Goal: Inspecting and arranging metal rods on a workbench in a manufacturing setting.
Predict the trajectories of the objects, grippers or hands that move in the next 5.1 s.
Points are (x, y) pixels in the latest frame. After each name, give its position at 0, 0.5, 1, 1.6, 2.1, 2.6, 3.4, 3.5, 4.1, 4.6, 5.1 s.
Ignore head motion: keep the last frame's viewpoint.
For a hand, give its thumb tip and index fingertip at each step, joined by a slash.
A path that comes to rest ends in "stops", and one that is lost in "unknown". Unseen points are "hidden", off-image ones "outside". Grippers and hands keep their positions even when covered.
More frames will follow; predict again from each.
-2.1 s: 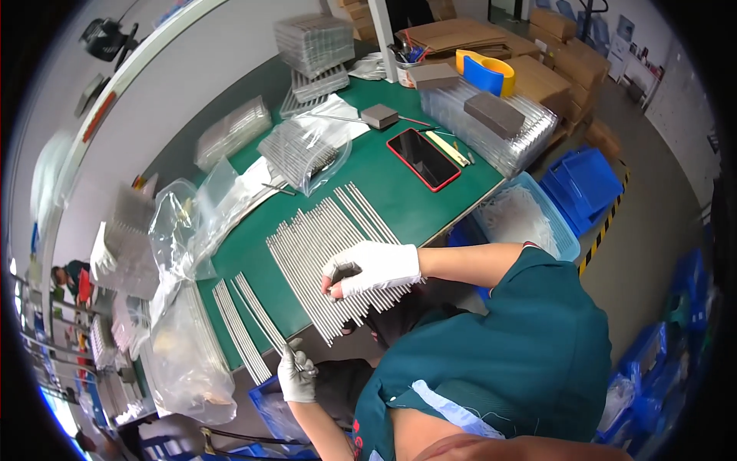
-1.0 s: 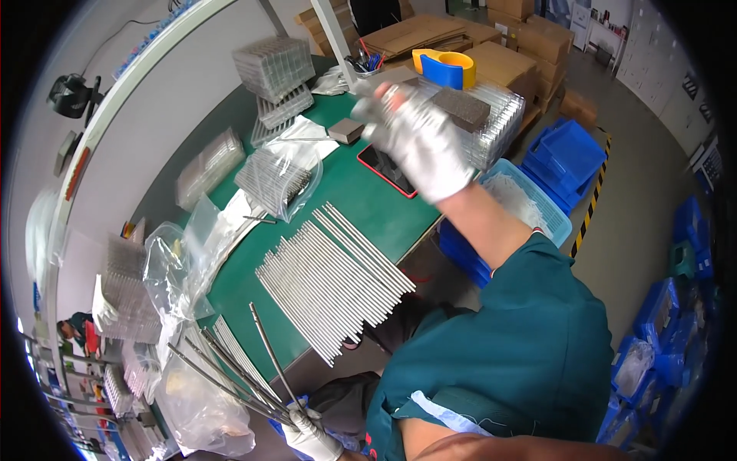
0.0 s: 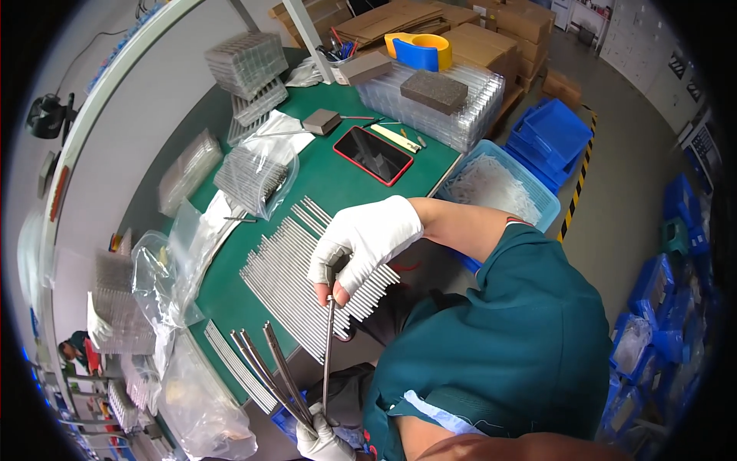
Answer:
bunch of thin metal rods: (282, 378) (297, 343) (305, 343) (304, 340) (314, 340) (326, 344) (326, 345) (325, 343) (326, 342) (345, 340) (349, 337)
left hand: (307, 413)/(308, 409) (322, 396)/(318, 390) (327, 399)/(324, 395) (322, 397)/(321, 393) (332, 397)/(330, 392) (336, 399)/(338, 393) (335, 398)/(346, 392) (336, 398)/(347, 392) (338, 395)/(349, 389) (356, 389)/(364, 384) (355, 387)/(366, 380)
right hand: (344, 306)/(327, 299) (353, 293)/(341, 283) (311, 284)/(301, 279) (337, 304)/(326, 292) (314, 285)/(303, 279) (337, 296)/(325, 288) (299, 280)/(296, 269) (295, 277)/(295, 267) (299, 281)/(295, 270) (278, 278)/(277, 267) (284, 290)/(287, 277)

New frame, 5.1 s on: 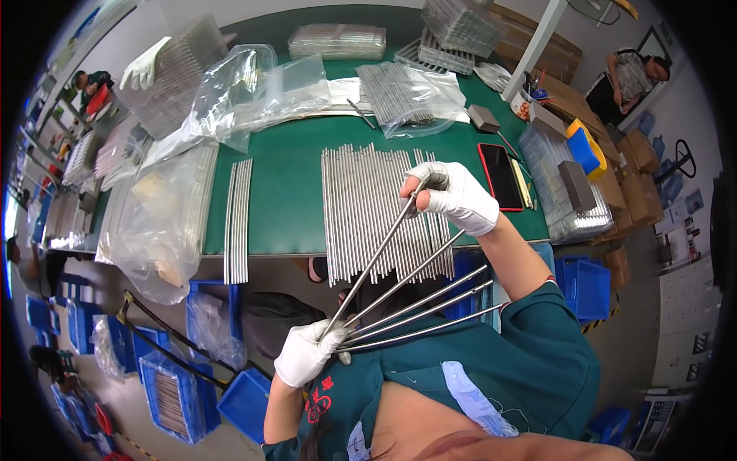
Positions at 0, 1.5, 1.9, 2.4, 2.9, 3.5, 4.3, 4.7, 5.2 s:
bunch of thin metal rods: (400, 286) (305, 171) (291, 206) (286, 219) (315, 241) (316, 244) (320, 250) (328, 251) (345, 257)
left hand: (343, 330)/(351, 331) (299, 251)/(285, 233) (298, 273)/(312, 271) (288, 283)/(299, 279) (302, 302)/(308, 301) (301, 308)/(305, 306) (297, 308)/(304, 310) (301, 311)/(309, 310) (312, 316)/(320, 314)
right hand: (420, 202)/(407, 194) (273, 172)/(295, 201) (322, 187)/(314, 205) (370, 180)/(355, 179) (384, 171)/(368, 175) (398, 192)/(388, 180) (394, 201)/(383, 189) (395, 182)/(386, 170) (388, 194)/(376, 182)

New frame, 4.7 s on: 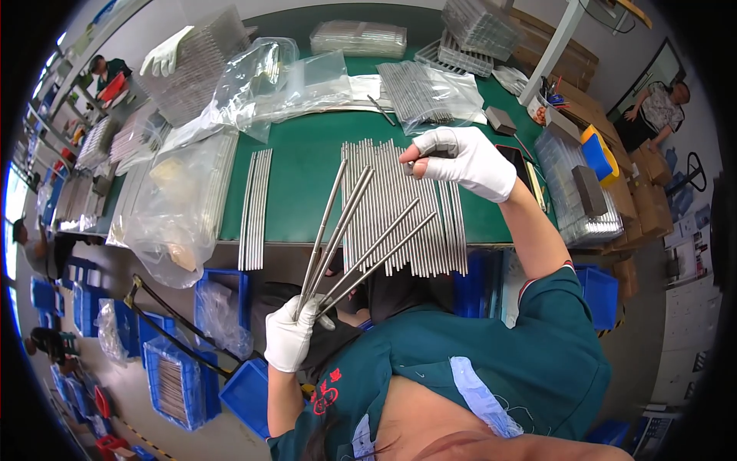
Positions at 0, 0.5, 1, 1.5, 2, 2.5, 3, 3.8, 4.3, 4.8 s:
bunch of thin metal rods: (344, 242) (362, 247) (366, 253) (368, 256) (370, 256) (375, 263) (339, 245) (346, 144) (314, 188) (344, 205)
left hand: (315, 300)/(323, 300) (326, 305)/(333, 304) (329, 308)/(336, 309) (331, 310)/(339, 314) (331, 311)/(338, 315) (337, 315)/(344, 319) (319, 300)/(338, 310) (311, 229)/(298, 215) (321, 227)/(305, 213) (281, 259)/(278, 255)
right hand: (416, 175)/(407, 163) (408, 187)/(397, 175) (417, 203)/(410, 190) (424, 189)/(416, 176) (417, 195)/(408, 183) (410, 202)/(400, 189) (448, 113)/(444, 112) (310, 155)/(327, 172) (323, 167)/(328, 162) (333, 204)/(340, 196)

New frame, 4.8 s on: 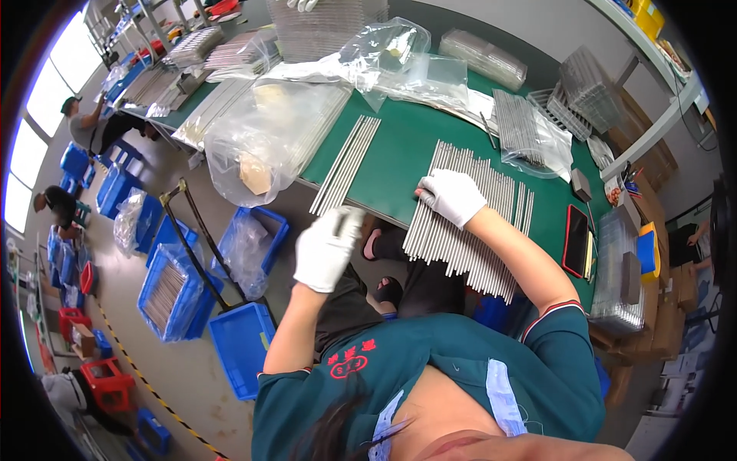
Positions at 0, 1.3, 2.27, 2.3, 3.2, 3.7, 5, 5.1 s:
bunch of thin metal rods: (344, 165) (352, 181) (420, 215) (423, 218) (419, 219) (442, 235) stops
left hand: (359, 219)/(354, 215) (347, 199)/(361, 210) (368, 272)/(365, 275) (369, 273)/(367, 276) (366, 273)/(365, 276) (377, 287)/(373, 286) (370, 276)/(364, 271) (369, 276)/(363, 270)
right hand: (419, 194)/(426, 189) (468, 175)/(458, 185) (517, 200)/(497, 196) (516, 201)/(495, 196) (521, 215)/(514, 207) (509, 226)/(502, 215) (497, 241)/(500, 229) (495, 243)/(498, 232)

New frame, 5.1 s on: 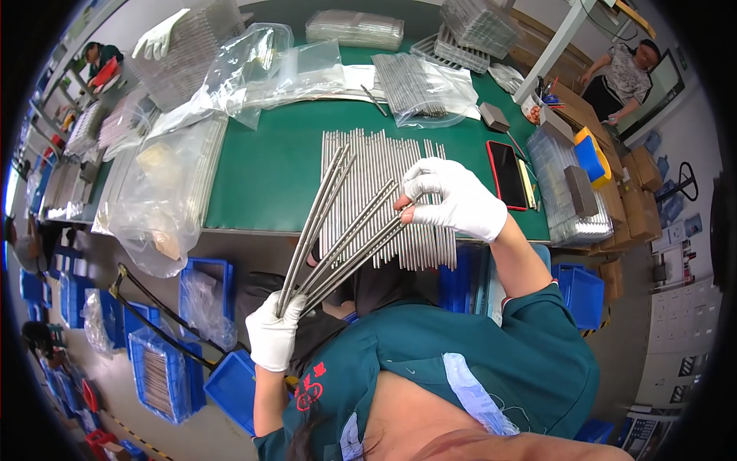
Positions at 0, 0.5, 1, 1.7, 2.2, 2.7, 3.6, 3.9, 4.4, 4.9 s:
bunch of thin metal rods: (343, 236) (348, 242) (351, 243) (366, 258) (370, 265) (374, 271) (378, 278) (379, 278) (378, 278) (356, 263)
left hand: (301, 298)/(294, 294) (305, 302)/(303, 300) (307, 301)/(305, 301) (320, 309)/(318, 307) (322, 311)/(318, 311) (321, 310)/(326, 315) (316, 313)/(323, 323) (316, 311)/(325, 322) (316, 311)/(326, 320) (300, 297)/(319, 312)
right hand: (407, 220)/(407, 207) (412, 205)/(407, 191) (413, 202)/(406, 187) (404, 192)/(399, 181) (417, 195)/(410, 184) (410, 193)/(403, 181) (423, 217)/(425, 200) (419, 223)/(422, 205) (417, 211)/(410, 191) (440, 111)/(432, 114)

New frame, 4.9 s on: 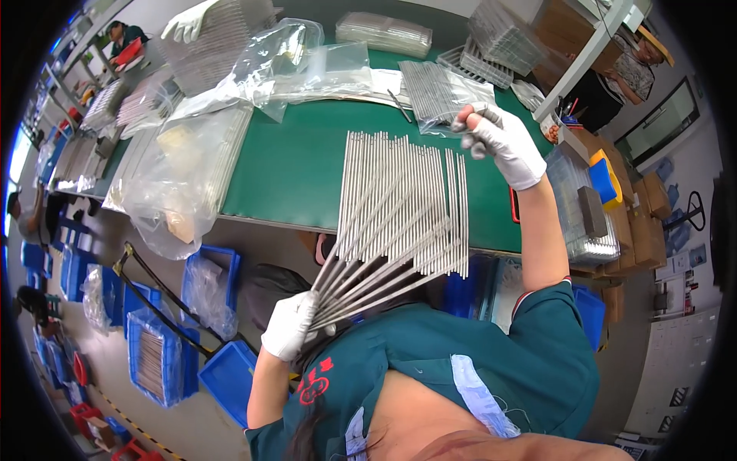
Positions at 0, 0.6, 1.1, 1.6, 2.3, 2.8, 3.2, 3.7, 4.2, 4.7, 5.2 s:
bunch of thin metal rods: (371, 263) (317, 223) (324, 131) (323, 160) (262, 190) (303, 214) (331, 219) (338, 221) (336, 224) (346, 233) (354, 239)
left hand: (313, 291)/(329, 308) (311, 219)/(341, 231) (312, 204)/(298, 184) (327, 230)/(345, 234) (271, 263)/(275, 257) (289, 280)/(290, 279) (302, 286)/(299, 285) (310, 288)/(306, 287) (314, 291)/(312, 287) (312, 295)/(310, 292) (316, 298)/(312, 294)
right hand: (467, 122)/(458, 125) (325, 226)/(305, 213) (298, 144)/(314, 152) (301, 164)/(309, 193) (381, 172)/(371, 179) (419, 192)/(399, 191) (437, 206)/(429, 191) (436, 222)/(436, 206) (439, 236)/(433, 220) (433, 197)/(425, 184) (434, 212)/(424, 197)

